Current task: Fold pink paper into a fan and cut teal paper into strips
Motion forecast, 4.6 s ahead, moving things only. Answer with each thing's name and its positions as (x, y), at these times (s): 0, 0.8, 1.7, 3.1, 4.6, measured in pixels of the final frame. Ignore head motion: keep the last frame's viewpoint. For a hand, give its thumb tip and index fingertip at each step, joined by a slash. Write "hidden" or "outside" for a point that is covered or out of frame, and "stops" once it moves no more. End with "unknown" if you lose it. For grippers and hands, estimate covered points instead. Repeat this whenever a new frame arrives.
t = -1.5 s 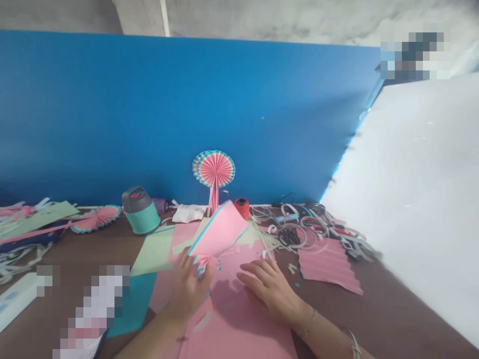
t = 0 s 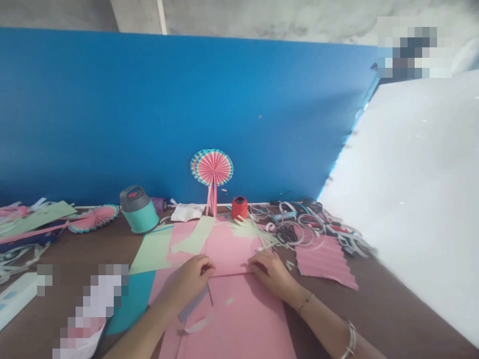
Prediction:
left hand: (210, 269)/(212, 273) (209, 269)/(211, 275) (196, 273)/(214, 280) (224, 272)/(237, 262) (210, 268)/(213, 272)
right hand: (252, 264)/(250, 269) (253, 265)/(253, 270) (257, 275)/(247, 277) (249, 275)/(243, 268) (257, 268)/(253, 271)

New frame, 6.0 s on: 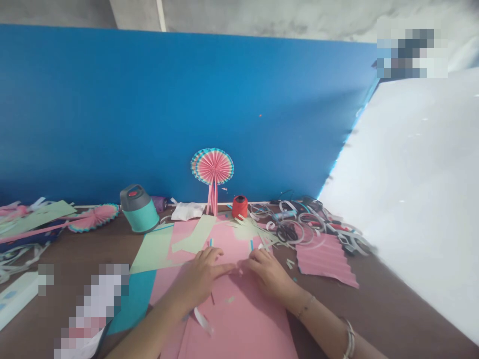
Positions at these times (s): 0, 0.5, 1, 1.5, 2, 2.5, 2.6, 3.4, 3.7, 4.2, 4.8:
pink pleated paper with teal edges: (231, 258) (231, 258) (228, 245) (227, 245) (233, 257) (236, 265) (236, 265) (234, 266) (233, 263) stops
left hand: (212, 269)/(233, 267) (200, 270)/(217, 277) (218, 259)/(220, 265) (222, 262)/(225, 269) (217, 262)/(224, 257) (223, 278)/(230, 283) (221, 277)/(227, 284) (214, 271)/(215, 278) (214, 267)/(216, 275) stops
right hand: (255, 270)/(242, 269) (260, 276)/(254, 279) (254, 267)/(248, 265) (247, 281)/(233, 273) (251, 283)/(241, 272) (255, 274)/(245, 275) (256, 274)/(244, 274) (253, 266)/(249, 272) (252, 262)/(254, 269) stops

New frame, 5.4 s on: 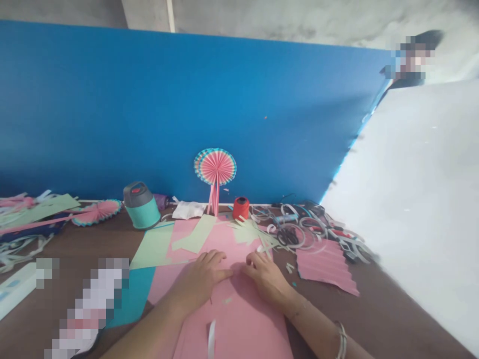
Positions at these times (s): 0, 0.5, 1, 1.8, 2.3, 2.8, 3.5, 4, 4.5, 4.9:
pink pleated paper with teal edges: (234, 264) (230, 263) (227, 252) (231, 261) (232, 264) (232, 264) (231, 265) (231, 265) (232, 266) (231, 261)
left hand: (213, 274)/(233, 276) (199, 268)/(211, 277) (225, 264)/(228, 260) (225, 272)/(234, 268) (215, 272)/(220, 280) (210, 267)/(215, 270) (211, 265)/(214, 271) (211, 267)/(215, 272) (212, 274)/(232, 275) (197, 263)/(214, 260)

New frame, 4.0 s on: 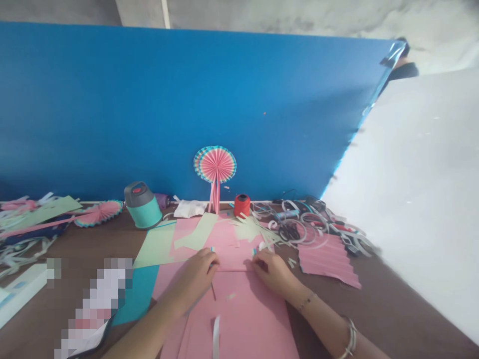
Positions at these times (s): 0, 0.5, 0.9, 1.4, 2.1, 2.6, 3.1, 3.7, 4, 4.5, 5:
pink pleated paper with teal edges: (234, 261) (235, 262) (234, 258) (227, 244) (236, 260) stops
left hand: (214, 264)/(218, 269) (215, 271)/(236, 271) (200, 260)/(217, 257) (229, 259)/(232, 257) (226, 271)/(233, 270) (221, 271)/(226, 275) (218, 265)/(223, 268) (218, 263)/(220, 267) (217, 262)/(220, 267) (217, 263)/(220, 266) (217, 263)/(224, 265)
right hand: (257, 264)/(255, 268) (254, 272)/(242, 270) (261, 271)/(250, 270) (251, 274)/(238, 266) (251, 273)/(241, 264) (255, 272)/(245, 269) (254, 263)/(253, 266) (250, 258)/(257, 267) (251, 257)/(257, 267) (251, 257)/(257, 267) (253, 259)/(255, 264)

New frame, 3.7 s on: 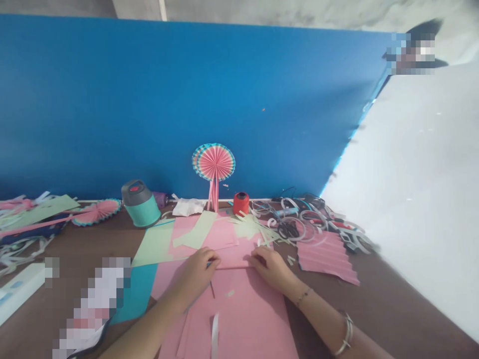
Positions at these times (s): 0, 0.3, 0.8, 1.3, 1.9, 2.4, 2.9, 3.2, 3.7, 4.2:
pink pleated paper with teal edges: (234, 259) (233, 260) (233, 260) (233, 259) (233, 260) (228, 244) (223, 244) (221, 243) (234, 257) (234, 262)
left hand: (216, 261)/(219, 265) (216, 260)/(219, 265) (215, 261)/(219, 264) (216, 261)/(223, 263) (203, 265)/(219, 271) (204, 250)/(209, 251) (225, 261)/(222, 262) (217, 254)/(220, 257) (227, 268)/(236, 265) (220, 269)/(224, 273)
right hand: (249, 256)/(256, 265) (250, 255)/(256, 264) (249, 255)/(256, 264) (252, 257)/(254, 261) (259, 265)/(248, 268) (257, 258)/(247, 254) (251, 271)/(238, 264) (248, 274)/(236, 266) (247, 268)/(242, 266) (251, 268)/(244, 267)

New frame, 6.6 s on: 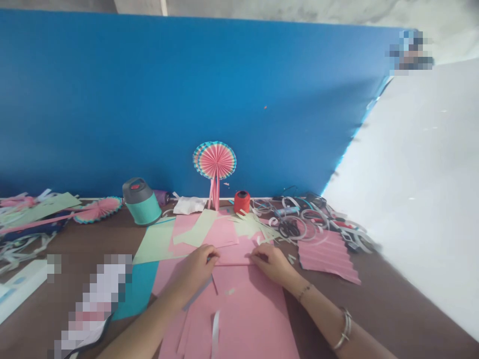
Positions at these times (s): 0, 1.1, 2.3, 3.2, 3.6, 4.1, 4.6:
pink pleated paper with teal edges: (234, 258) (234, 260) (235, 258) (234, 258) (235, 258) (236, 258) (229, 246)
left hand: (215, 257)/(218, 260) (221, 263)/(220, 269) (218, 255)/(219, 262) (218, 257)/(220, 262) (215, 261)/(236, 258) (210, 264)/(228, 266) (200, 249)/(212, 242)
right hand: (252, 255)/(252, 262) (254, 261)/(250, 260) (250, 254)/(253, 262) (252, 257)/(252, 261) (255, 258)/(246, 254) (260, 261)/(247, 260) (258, 258)/(249, 256)

